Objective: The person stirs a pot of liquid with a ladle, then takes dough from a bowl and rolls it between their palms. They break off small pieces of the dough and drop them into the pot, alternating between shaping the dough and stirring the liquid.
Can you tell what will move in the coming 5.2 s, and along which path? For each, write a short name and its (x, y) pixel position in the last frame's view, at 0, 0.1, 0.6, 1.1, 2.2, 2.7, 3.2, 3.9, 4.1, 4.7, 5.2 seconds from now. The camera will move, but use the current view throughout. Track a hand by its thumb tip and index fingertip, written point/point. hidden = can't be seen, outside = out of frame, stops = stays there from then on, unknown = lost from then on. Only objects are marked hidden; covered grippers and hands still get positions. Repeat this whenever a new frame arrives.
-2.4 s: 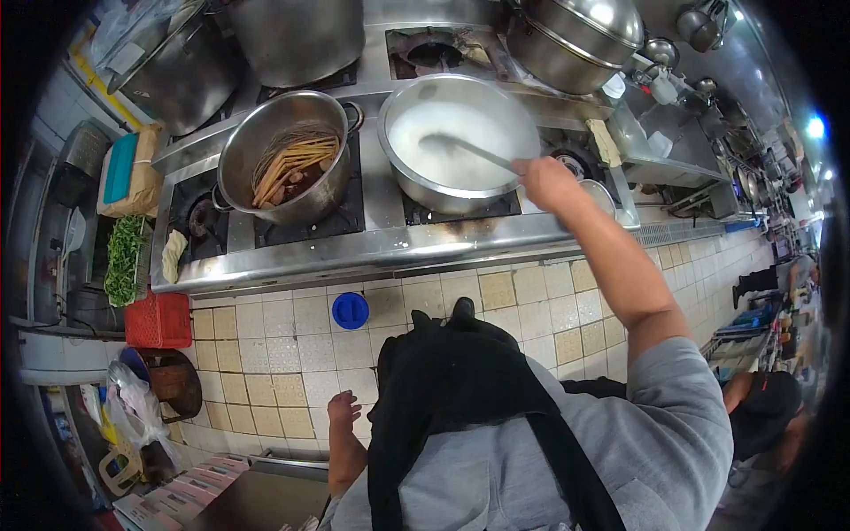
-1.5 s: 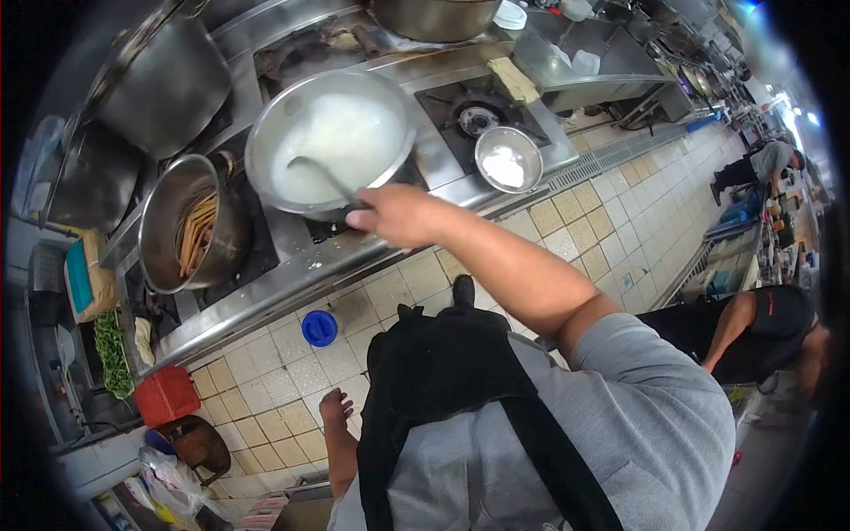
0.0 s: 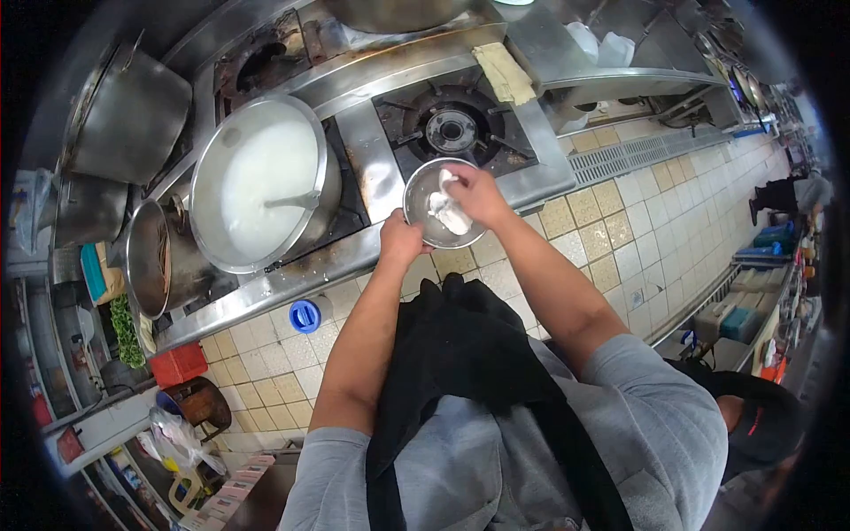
strip of white dough: (449, 182) (452, 189) (449, 209) (444, 215) hidden hidden hidden hidden (458, 411) (412, 407) (449, 423)
left hand: (419, 223)/(416, 217) (415, 226)/(412, 220) (424, 224)/(419, 219) (438, 186)/(435, 179) (413, 198)/(427, 220) (331, 241)/(369, 209) (304, 283)/(352, 249) (418, 343)/(467, 308) (439, 407)/(487, 382) (401, 389)/(419, 408) (447, 417)/(445, 427)
right hand: (446, 189)/(443, 174) (448, 178)/(440, 173) (434, 187)/(437, 200) (448, 211)/(424, 182) (443, 171)/(441, 159) (360, 283)/(376, 224) (327, 322)/(342, 273) (440, 412)/(463, 344) (464, 390)/(517, 328) (513, 400)/(502, 347) (484, 425)/(469, 376)

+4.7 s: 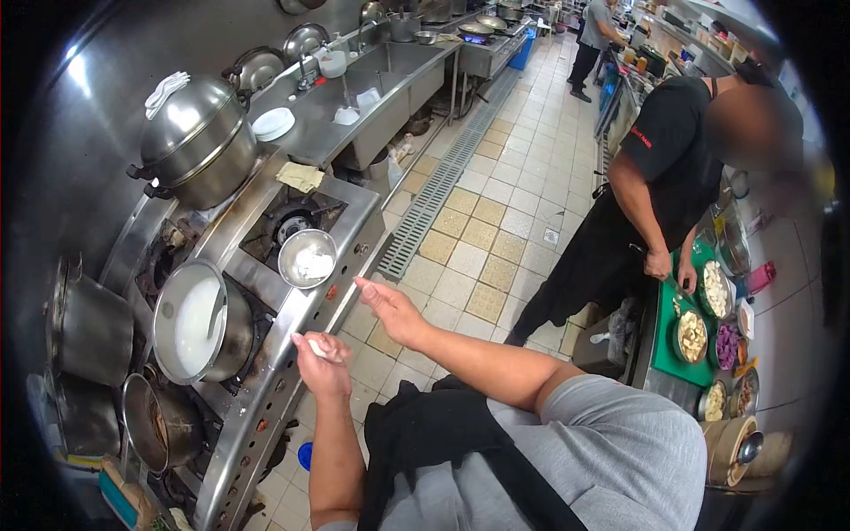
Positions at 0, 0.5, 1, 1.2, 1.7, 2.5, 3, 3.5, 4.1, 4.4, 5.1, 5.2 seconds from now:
strip of white dough: (317, 348) (355, 346) (357, 396) (332, 406) (241, 417) (203, 430) (204, 425) (205, 416) (228, 411) (231, 411) (210, 430) (200, 428)
left hand: (296, 332)/(324, 347) (343, 337)/(361, 356) (356, 381)/(364, 379) (328, 392)/(340, 389) (240, 406)/(252, 409) (191, 427)/(195, 416) (194, 418)/(197, 409) (195, 413)/(197, 402) (221, 397)/(227, 394) (223, 403)/(229, 397) (197, 423)/(204, 408) (190, 425)/(195, 410)
right hand: (368, 287)/(355, 280) (355, 310)/(336, 300) (366, 380)/(348, 378) (336, 388)/(321, 385) (246, 409)/(240, 406) (196, 332)/(195, 329) (192, 338)/(195, 337) (203, 353)/(196, 341) (232, 401)/(227, 395) (233, 386)/(232, 385) (225, 384)/(228, 381) (213, 371)/(216, 370)

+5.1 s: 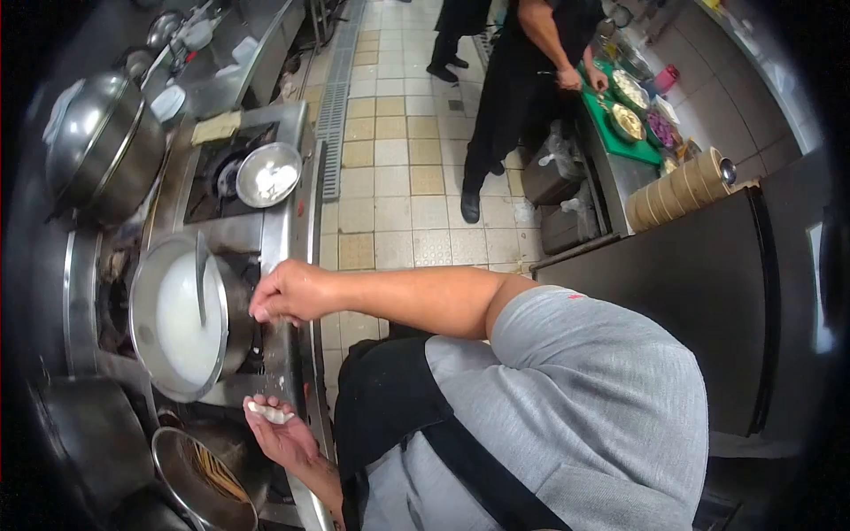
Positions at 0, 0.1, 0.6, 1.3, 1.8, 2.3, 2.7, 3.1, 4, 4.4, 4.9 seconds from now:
strip of white dough: (270, 413) (257, 421) (257, 447) (252, 421) (255, 428) (250, 430) (250, 432) (254, 434) (254, 433) (253, 432) (246, 425)
left hand: (251, 415)/(246, 393) (246, 425)/(239, 403) (242, 450)/(241, 434) (240, 413)/(239, 407) (244, 412)/(243, 406) (235, 426)/(233, 419) (237, 429)/(236, 424) (240, 430)/(240, 426) (241, 431)/(237, 417) (239, 432)/(234, 416) (234, 422)/(233, 416)
right hand: (261, 318)/(262, 316) (238, 316)/(240, 318) (196, 338)/(203, 328) (246, 406)/(227, 409) (247, 411)/(244, 407) (203, 337)/(196, 339) (197, 328)/(199, 329) (193, 331)/(198, 327) (195, 326)/(199, 326) (197, 337)/(198, 326) (236, 407)/(211, 401)

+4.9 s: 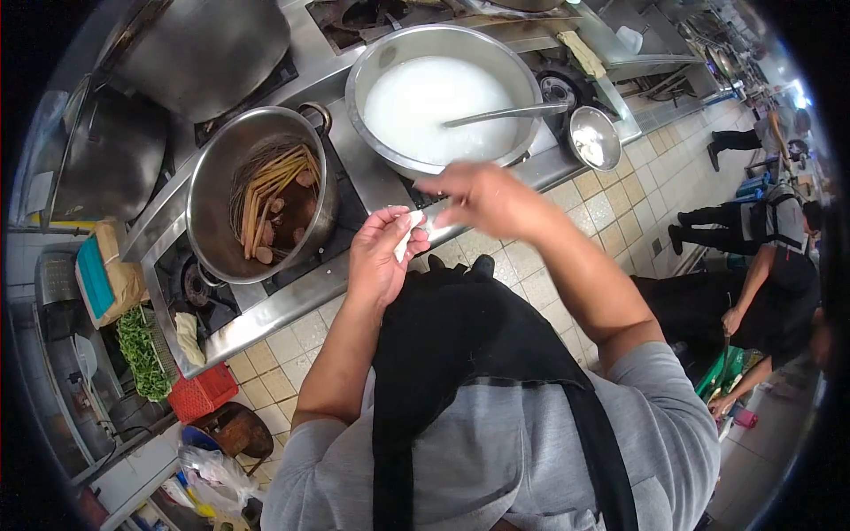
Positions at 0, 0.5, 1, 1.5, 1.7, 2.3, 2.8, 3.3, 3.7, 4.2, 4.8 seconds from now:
strip of white dough: (406, 234) (404, 234) (403, 235) (396, 235) (397, 237) (399, 240) (437, 241) (428, 228) (416, 235) (409, 240) (411, 239)
left hand: (403, 218)/(405, 212) (402, 214)/(409, 209) (401, 224)/(408, 215) (398, 234)/(403, 219) (395, 233)/(400, 222) (391, 234)/(398, 228) (436, 235)/(434, 229) (426, 222)/(428, 215) (413, 229)/(417, 221) (406, 231)/(409, 224) (407, 232)/(411, 223)
right hand: (443, 221)/(429, 186) (478, 160)/(465, 153) (504, 130)/(496, 131) (494, 139)/(490, 129) (491, 135)/(493, 130) (488, 201)/(493, 204) (452, 246)/(438, 226) (476, 201)/(470, 195) (511, 159)/(504, 152) (516, 140)/(508, 133) (514, 150)/(511, 147)

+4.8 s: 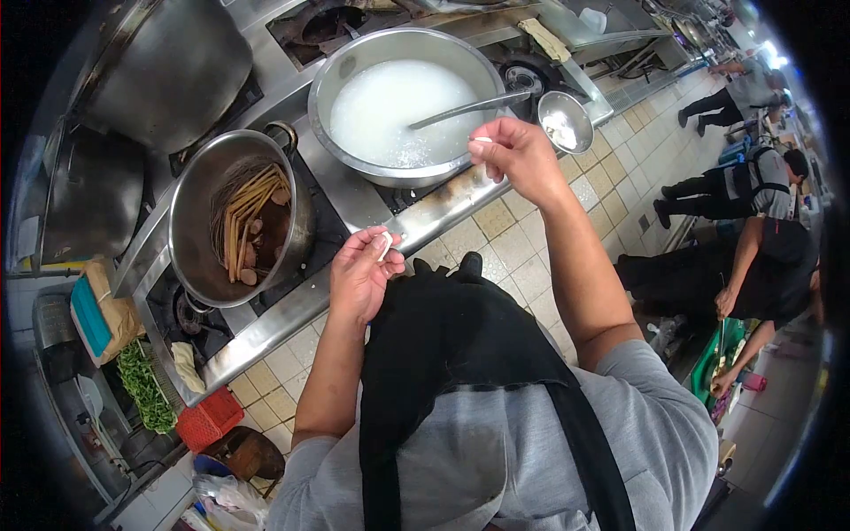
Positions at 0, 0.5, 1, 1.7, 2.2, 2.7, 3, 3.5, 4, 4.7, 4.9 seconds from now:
right hand: (476, 144)/(473, 141) (467, 131)/(477, 143) (460, 145)/(453, 125) (413, 209)/(405, 204) (449, 166)/(439, 172) (452, 156)/(450, 153) (440, 139)/(455, 132) (409, 259)/(389, 240) (412, 248)/(412, 241) (444, 183)/(441, 171) (445, 194)/(448, 193)

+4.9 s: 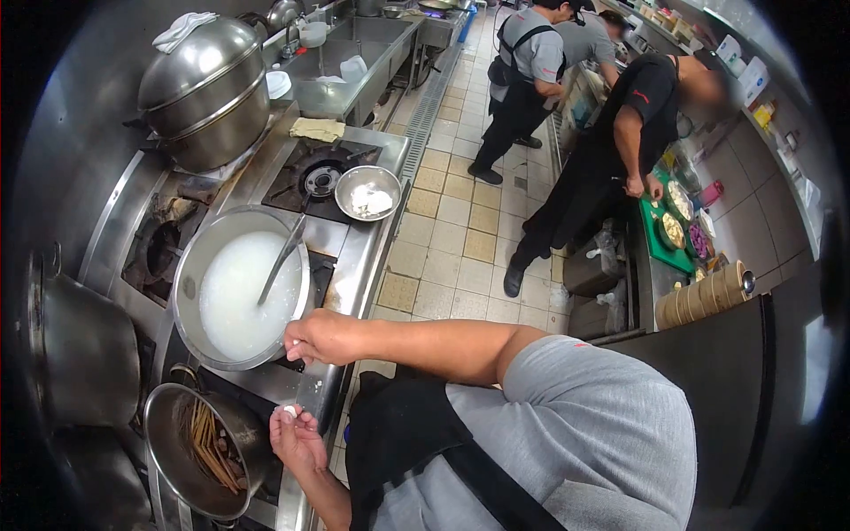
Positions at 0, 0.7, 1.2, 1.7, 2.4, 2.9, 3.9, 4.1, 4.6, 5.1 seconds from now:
right hand: (293, 355)/(297, 350) (315, 335)/(306, 333) (331, 350)/(327, 351) (299, 334)/(302, 323) (304, 401)/(280, 404) (285, 361)/(282, 363) (291, 312)/(289, 310) (283, 308)/(284, 303) (297, 400)/(274, 394) (288, 381)/(283, 383)

